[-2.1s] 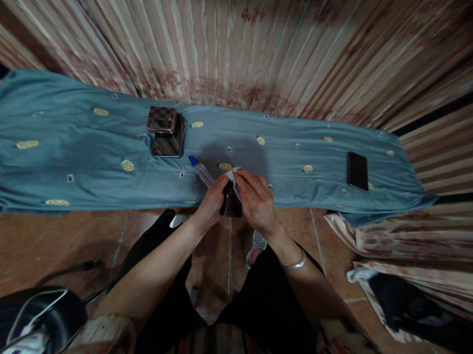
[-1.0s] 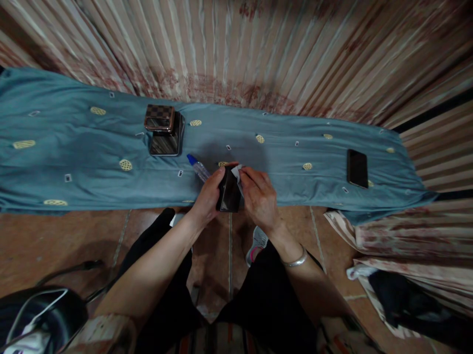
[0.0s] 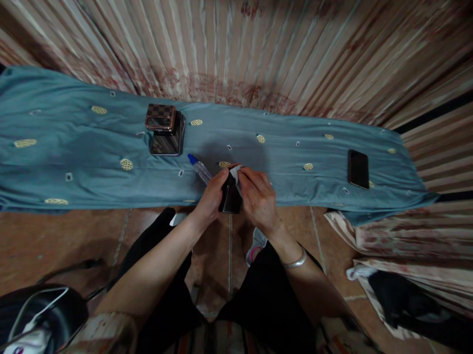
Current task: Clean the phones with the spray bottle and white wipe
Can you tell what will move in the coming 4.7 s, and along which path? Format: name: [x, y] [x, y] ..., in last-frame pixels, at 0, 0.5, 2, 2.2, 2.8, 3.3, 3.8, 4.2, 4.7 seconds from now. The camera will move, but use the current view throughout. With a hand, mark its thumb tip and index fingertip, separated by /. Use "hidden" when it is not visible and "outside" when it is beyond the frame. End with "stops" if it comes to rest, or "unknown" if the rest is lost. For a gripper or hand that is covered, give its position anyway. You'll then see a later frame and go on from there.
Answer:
small black folding phone: [231, 193] [229, 184] [221, 174] [222, 175] [220, 173] [226, 174] [218, 172] [218, 172] [229, 182]
white wipe: [236, 174] [225, 181] [212, 193] [212, 195] [222, 189] [217, 194] [226, 189] [230, 189] [239, 179]
left hand: [231, 168]/[241, 167] [226, 165]/[234, 163] [212, 157]/[223, 155] [211, 157]/[222, 154] [208, 155]/[221, 149] [212, 160]/[226, 153] [207, 151]/[224, 147] [208, 152]/[229, 150] [221, 159]/[238, 158]
right hand: [243, 184]/[232, 172] [233, 192]/[220, 180] [218, 205]/[208, 194] [216, 206]/[207, 196] [227, 198]/[218, 190] [222, 202]/[214, 193] [231, 196]/[223, 186] [232, 193]/[226, 182] [243, 184]/[237, 171]

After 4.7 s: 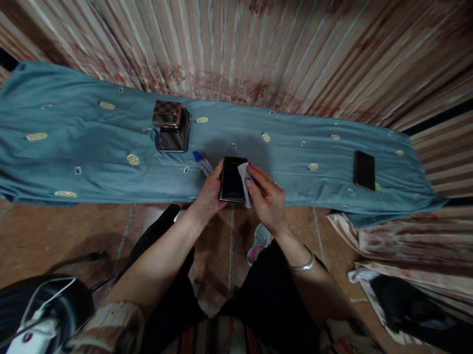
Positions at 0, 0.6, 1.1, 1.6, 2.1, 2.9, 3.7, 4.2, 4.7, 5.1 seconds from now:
small black folding phone: [234, 180] [239, 188] [241, 193] [237, 190] stops
white wipe: [244, 177] [249, 175] [249, 176] [237, 178] [236, 178] [239, 178] [222, 188] [243, 173] stops
left hand: [227, 157]/[243, 156] [236, 165]/[244, 175] [244, 167]/[247, 181] [240, 165]/[244, 174] [238, 162]/[246, 170] [235, 160]/[245, 168] unknown
right hand: [248, 181]/[242, 168] [254, 178]/[244, 169] [254, 178]/[244, 169] [244, 188]/[232, 176] [244, 188]/[231, 177] [245, 188]/[233, 175] [230, 200]/[214, 190] [250, 183]/[237, 170] [247, 185]/[234, 175] [242, 191]/[231, 179]

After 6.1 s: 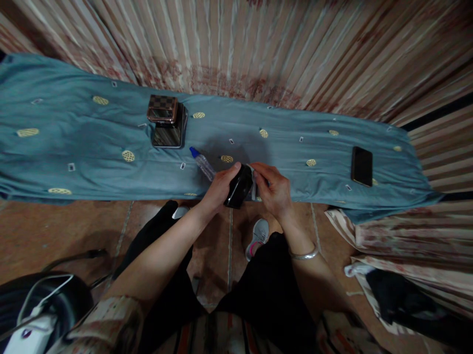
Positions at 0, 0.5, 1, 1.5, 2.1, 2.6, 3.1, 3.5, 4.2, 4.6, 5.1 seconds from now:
small black folding phone: [239, 186] [237, 182] [233, 178] [222, 170] [221, 172] [226, 170] [230, 170] [233, 178] [233, 176] [234, 177] [225, 156]
white wipe: [253, 181] [250, 174] [247, 169] [236, 191] [229, 185] [220, 187] [227, 186] [236, 188] [230, 179] [242, 169] [236, 158]
left hand: [242, 159]/[244, 177] [233, 158]/[245, 164] [224, 158]/[240, 159] [213, 151]/[233, 150] [211, 154]/[229, 150] [214, 156]/[234, 153] [221, 153]/[237, 152] [229, 161]/[245, 158] [232, 157]/[242, 159] [233, 157]/[240, 166] [221, 139]/[232, 144]
right hand: [255, 172]/[244, 167] [252, 172]/[246, 162] [249, 176]/[242, 167] [240, 186]/[233, 181] [235, 190]/[223, 185] [226, 194]/[213, 190] [231, 190]/[219, 182] [238, 182]/[227, 174] [233, 183]/[223, 171] [246, 166]/[237, 154] [239, 158]/[233, 152]

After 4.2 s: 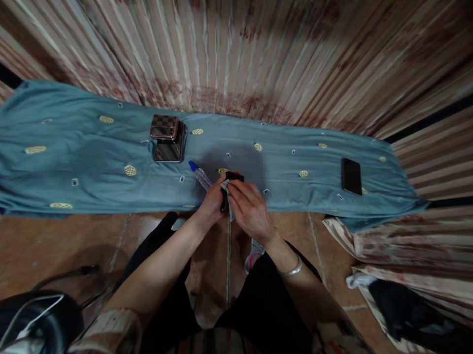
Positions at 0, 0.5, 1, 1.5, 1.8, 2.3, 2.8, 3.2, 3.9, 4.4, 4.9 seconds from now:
small black folding phone: [231, 189] [231, 190] [223, 171] [221, 164] [227, 159] [260, 143] [261, 136] [248, 133] [241, 129] stops
white wipe: [228, 192] [239, 181] [234, 171] [232, 169] [241, 184] [269, 147] [270, 139] [255, 134] [244, 150] [223, 163] [220, 170]
left hand: [230, 171]/[239, 172] [230, 170]/[237, 179] [219, 154]/[229, 158] unknown
right hand: [231, 196]/[221, 184] [243, 179]/[234, 168] [236, 172]/[231, 165] [223, 175]/[226, 167] [231, 167]/[230, 165] [258, 149]/[266, 147] [260, 142]/[269, 140] [246, 138]/[255, 136] [244, 144]/[242, 141] [227, 167]/[227, 153] [224, 172]/[222, 163]

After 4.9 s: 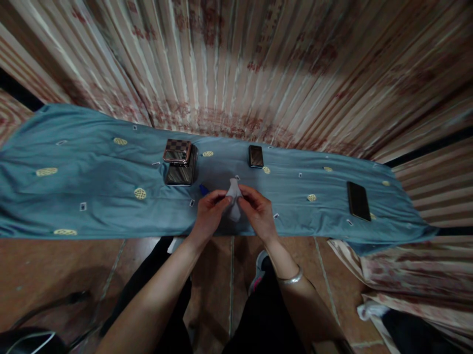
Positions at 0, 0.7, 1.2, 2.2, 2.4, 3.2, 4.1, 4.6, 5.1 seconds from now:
white wipe: [234, 196] [217, 190] [203, 185] [219, 192] [226, 190] [228, 191] [229, 198] [227, 197] [215, 193]
clear spray bottle with blue cap: [205, 192] [205, 192] [205, 192] [243, 222] [255, 221] [252, 230] [247, 228] [247, 226] [232, 201]
left hand: [234, 197]/[231, 197] [216, 185]/[212, 188] [196, 178]/[191, 181] [222, 192]/[219, 193] [231, 200]/[227, 190] [229, 203]/[231, 191] [233, 211]/[238, 199] [230, 210]/[234, 197] [212, 194]/[211, 186]
right hand: [237, 198]/[235, 188] [249, 164]/[257, 154] [224, 186]/[225, 178] [237, 211]/[231, 207] [251, 205]/[235, 203] [248, 211]/[235, 206] [236, 217]/[238, 195] [238, 214]/[238, 191] [228, 206]/[232, 184]

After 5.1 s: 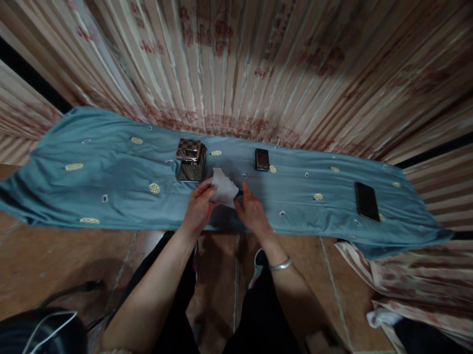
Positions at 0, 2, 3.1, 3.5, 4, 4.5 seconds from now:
white wipe: [224, 188] [248, 199] [260, 181] [259, 183] [240, 191] [227, 204]
brown checkered folding phone: [189, 149] [185, 147] [246, 199] [245, 203] [241, 207] [235, 196]
left hand: [221, 189]/[220, 181] [194, 158]/[172, 136] [229, 192]/[233, 191] [236, 196]/[243, 195] [235, 197]/[244, 192] [220, 196]/[228, 191]
right hand: [235, 202]/[239, 182] [255, 191]/[256, 190] [260, 188]/[260, 188] [260, 188]/[256, 188] [248, 202]/[241, 184] [230, 223]/[223, 201]

